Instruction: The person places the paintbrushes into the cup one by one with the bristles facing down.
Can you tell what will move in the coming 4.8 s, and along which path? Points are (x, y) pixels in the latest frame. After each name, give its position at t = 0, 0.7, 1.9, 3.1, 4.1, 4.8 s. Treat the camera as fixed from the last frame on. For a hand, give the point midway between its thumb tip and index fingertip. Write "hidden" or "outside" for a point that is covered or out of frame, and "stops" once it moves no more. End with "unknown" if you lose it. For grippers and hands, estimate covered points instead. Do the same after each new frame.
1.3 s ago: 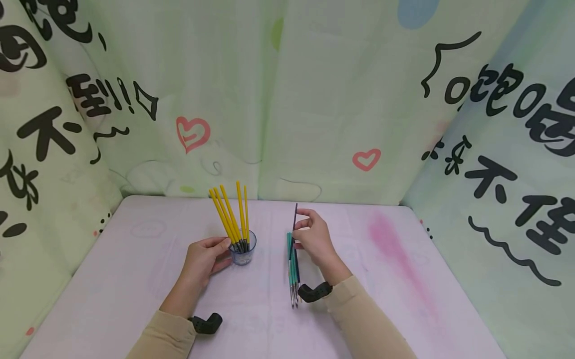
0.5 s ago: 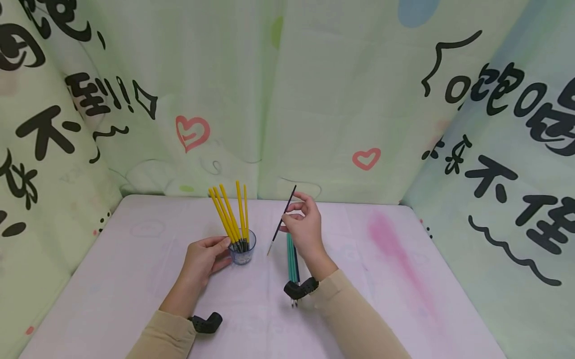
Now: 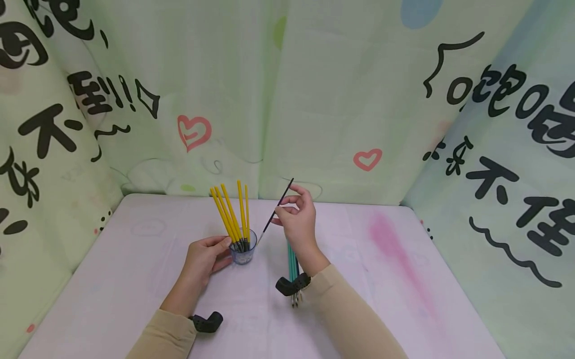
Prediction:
thin black paintbrush: (274, 213) (261, 220) (252, 223) stops
right hand: (290, 196) (274, 203) (265, 213) (282, 220) (302, 227) (309, 238)

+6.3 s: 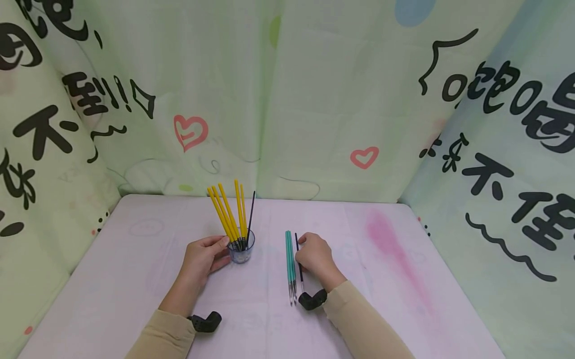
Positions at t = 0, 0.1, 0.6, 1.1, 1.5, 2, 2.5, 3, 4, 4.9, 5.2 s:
thin black paintbrush: (300, 266) (300, 266) (300, 266) (302, 265) (303, 263) (295, 248) (286, 230) (276, 215) (258, 221) (254, 225) (254, 225)
right hand: (307, 248) (307, 248) (307, 247) (308, 247) (307, 244) (304, 228) (299, 213) (293, 200) (270, 209) (273, 222) (278, 224)

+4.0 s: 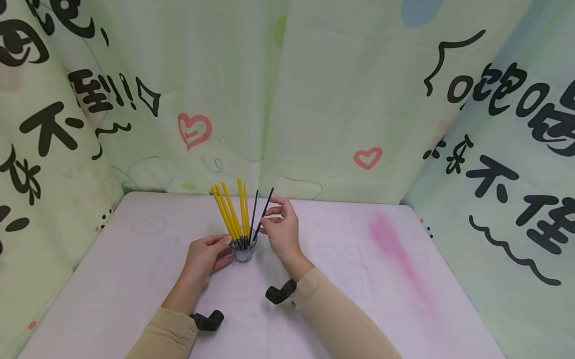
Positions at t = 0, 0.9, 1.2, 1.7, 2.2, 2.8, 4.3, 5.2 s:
right hand: (273, 208) (275, 221) (281, 224) (291, 227) (301, 231) (305, 242) stops

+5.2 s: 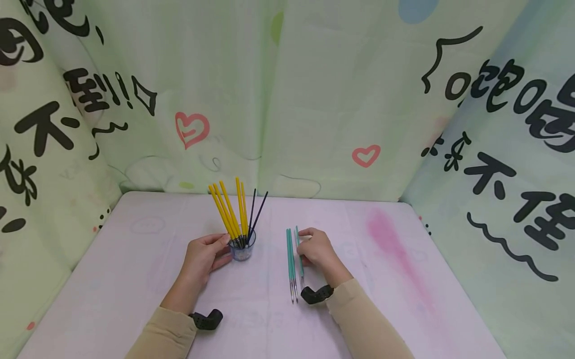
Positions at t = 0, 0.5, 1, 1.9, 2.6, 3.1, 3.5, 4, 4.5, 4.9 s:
teal paintbrush: (301, 261) (297, 256) (291, 246) (279, 225) (268, 217) (261, 222) (256, 223) stops
right hand: (307, 241) (306, 234) (305, 224) (296, 207) (286, 202) (278, 206) (276, 210) (283, 216) (288, 225) (294, 232)

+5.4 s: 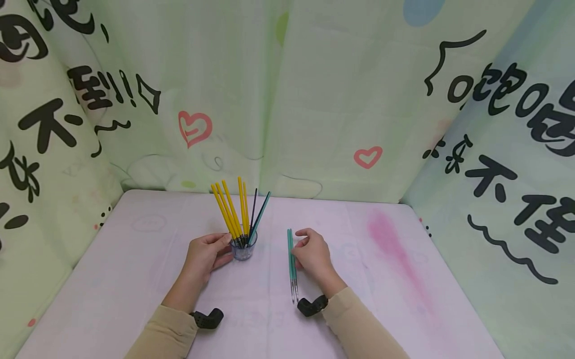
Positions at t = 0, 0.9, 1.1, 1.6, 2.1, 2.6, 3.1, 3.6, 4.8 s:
teal paintbrush: (294, 265) (295, 266) (296, 266) (297, 266) (298, 265) (294, 264) (287, 252) (280, 237) (268, 217)
right hand: (302, 241) (305, 245) (305, 246) (304, 246) (304, 245) (297, 241) (297, 228) (297, 213) (285, 202)

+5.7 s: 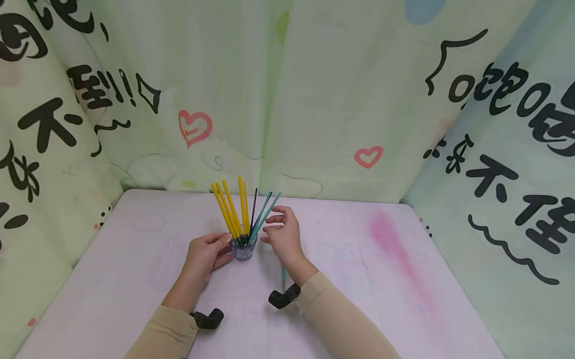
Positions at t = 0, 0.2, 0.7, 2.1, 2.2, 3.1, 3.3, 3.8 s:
right hand: (276, 215) (279, 219) (283, 224) (293, 242) stops

